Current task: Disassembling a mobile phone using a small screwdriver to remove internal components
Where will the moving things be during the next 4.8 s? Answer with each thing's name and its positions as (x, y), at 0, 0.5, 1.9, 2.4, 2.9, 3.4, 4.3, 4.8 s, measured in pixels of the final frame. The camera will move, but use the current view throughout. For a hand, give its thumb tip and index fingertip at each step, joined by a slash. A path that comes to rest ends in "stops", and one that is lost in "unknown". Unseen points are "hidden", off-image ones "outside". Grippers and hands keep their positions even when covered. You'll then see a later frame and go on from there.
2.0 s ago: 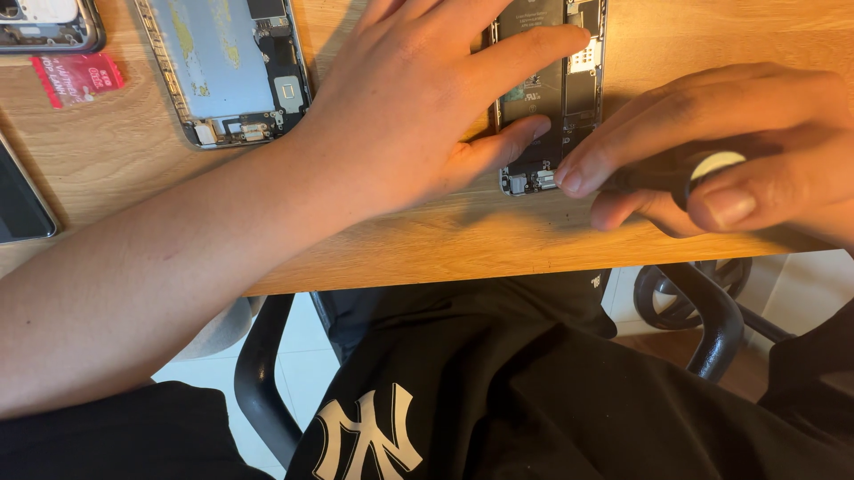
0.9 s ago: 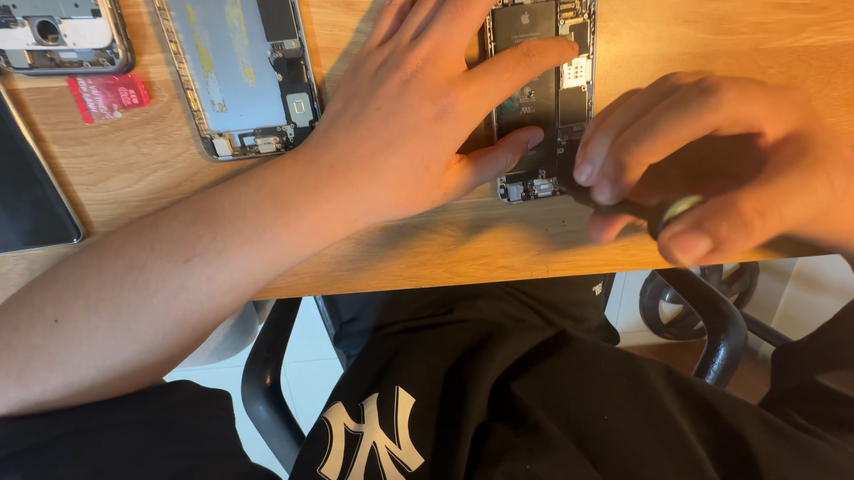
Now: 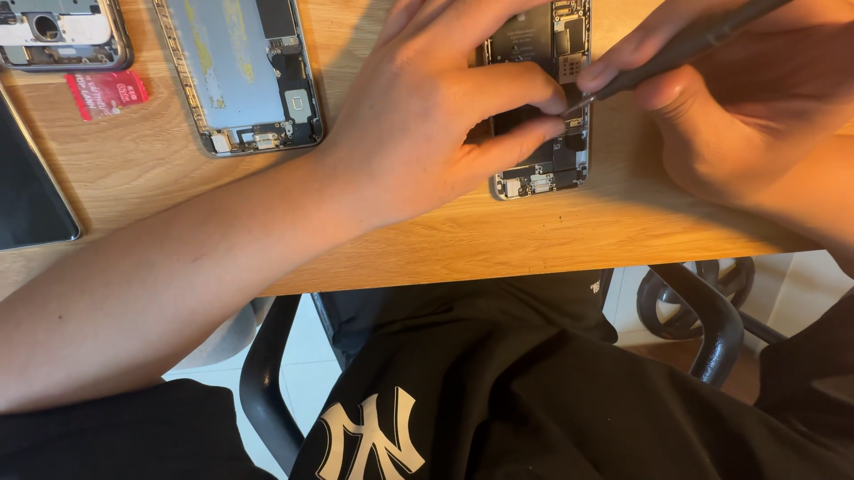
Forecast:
small black screwdriver: (674, 55) (633, 175) (614, 203) (621, 196) (611, 174) (622, 112) (663, 48) (641, 128)
left hand: (556, 116)/(551, 103) (542, 95)/(545, 50) (540, 119)/(562, 63) (538, 111)/(559, 61) (543, 114)/(563, 61) (531, 118)/(555, 72) (548, 137)/(558, 91) (547, 68)/(531, 72)
right hand: (654, 74)/(632, 63) (688, 210)/(564, 180) (649, 258)/(652, 245) (670, 231)/(598, 190) (572, 229)/(635, 196) (590, 137)/(689, 11) (668, 51)/(646, 43) (655, 105)/(583, 100)

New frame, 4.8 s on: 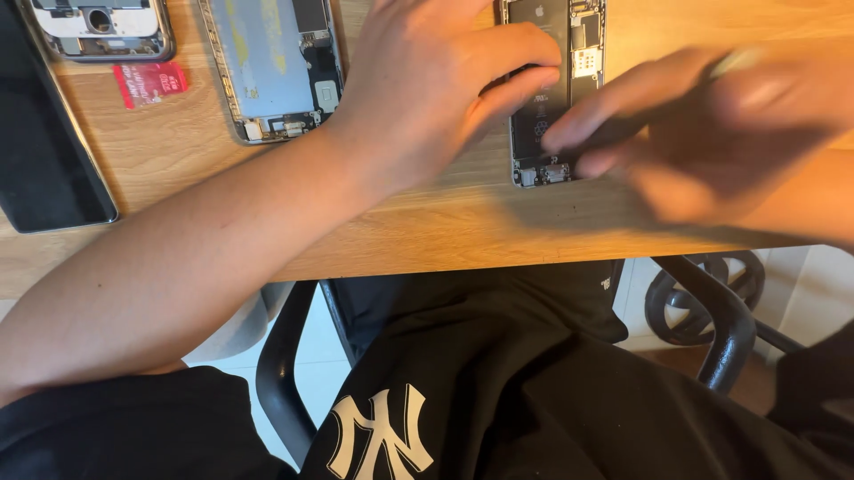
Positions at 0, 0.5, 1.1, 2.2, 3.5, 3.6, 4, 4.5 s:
small black screwdriver: (643, 120) (597, 137) (588, 191) (588, 175) (630, 35) (635, 2) (637, 6) (610, 161)
left hand: (554, 63)/(539, 67) (556, 84)/(567, 16) (552, 90)/(566, 18) (551, 83)/(572, 18) (541, 117)/(565, 32) (542, 111)/(558, 36) (555, 84)/(536, 72) (543, 89)/(554, 53)
right hand: (656, 97)/(588, 95) (563, 181)/(614, 150) (618, 229)/(551, 170) (619, 216)/(617, 208) (600, 89)/(588, 47) (644, 3)/(625, 8) (642, 5)/(636, 6) (565, 205)/(635, 174)

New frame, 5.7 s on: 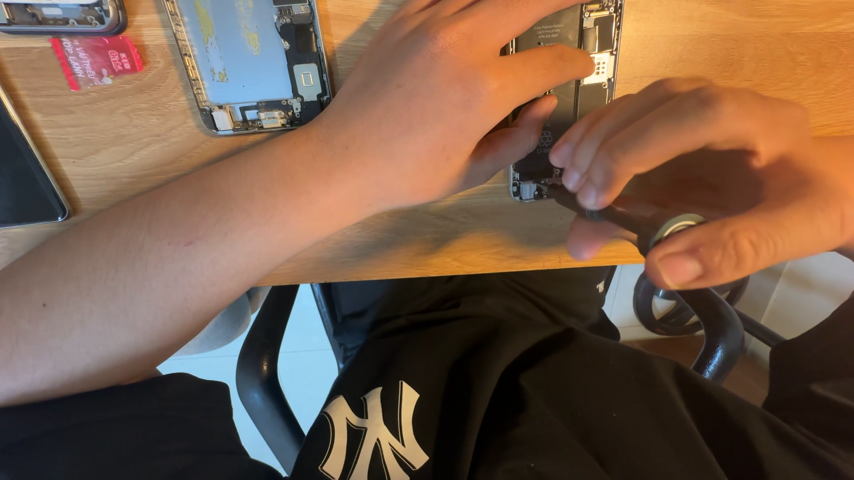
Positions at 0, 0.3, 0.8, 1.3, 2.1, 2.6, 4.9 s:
small black screwdriver: (619, 217) (623, 200) (613, 190) (614, 179) (599, 92) (606, 97) hidden
left hand: (537, 95)/(581, 74) (535, 92)/(585, 72) (531, 93)/(577, 79) (538, 102)/(579, 77) (532, 118)/(547, 111) (530, 116)/(535, 122) (556, 61)/(549, 55)
right hand: (664, 283)/(601, 198) (662, 253)/(627, 206) (606, 212)/(664, 215) (644, 200)/(675, 182) (575, 155)/(661, 29) (572, 160)/(660, 37) unknown

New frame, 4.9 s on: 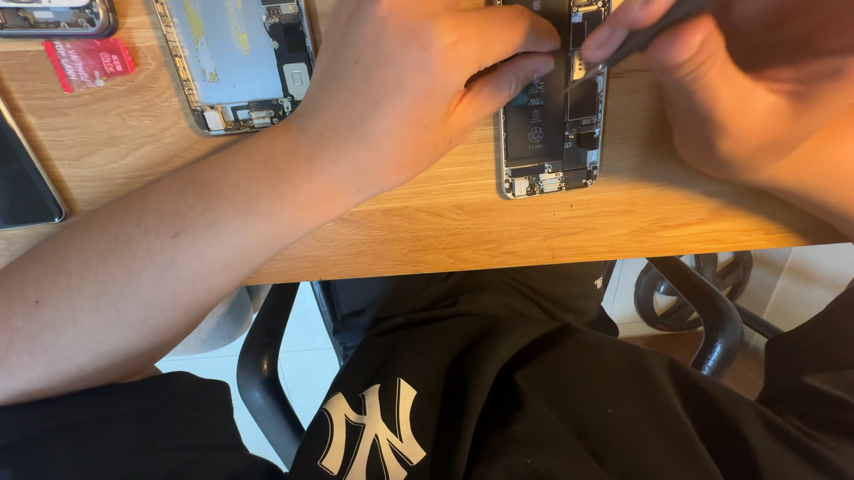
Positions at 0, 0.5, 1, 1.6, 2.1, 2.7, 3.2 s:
small black screwdriver: hidden hidden (645, 2) (607, 171) (602, 209) (610, 240) outside
opened phone with black battery: (551, 91) (551, 90) (550, 86) (552, 86) (550, 82) (545, 92) (557, 68)
left hand: (545, 54)/(538, 48) (538, 50)/(552, 53) (538, 49)/(561, 27) (531, 59)/(560, 20) (525, 53)/(557, 17) (525, 61)/(556, 26) (422, 31)/(481, 49)

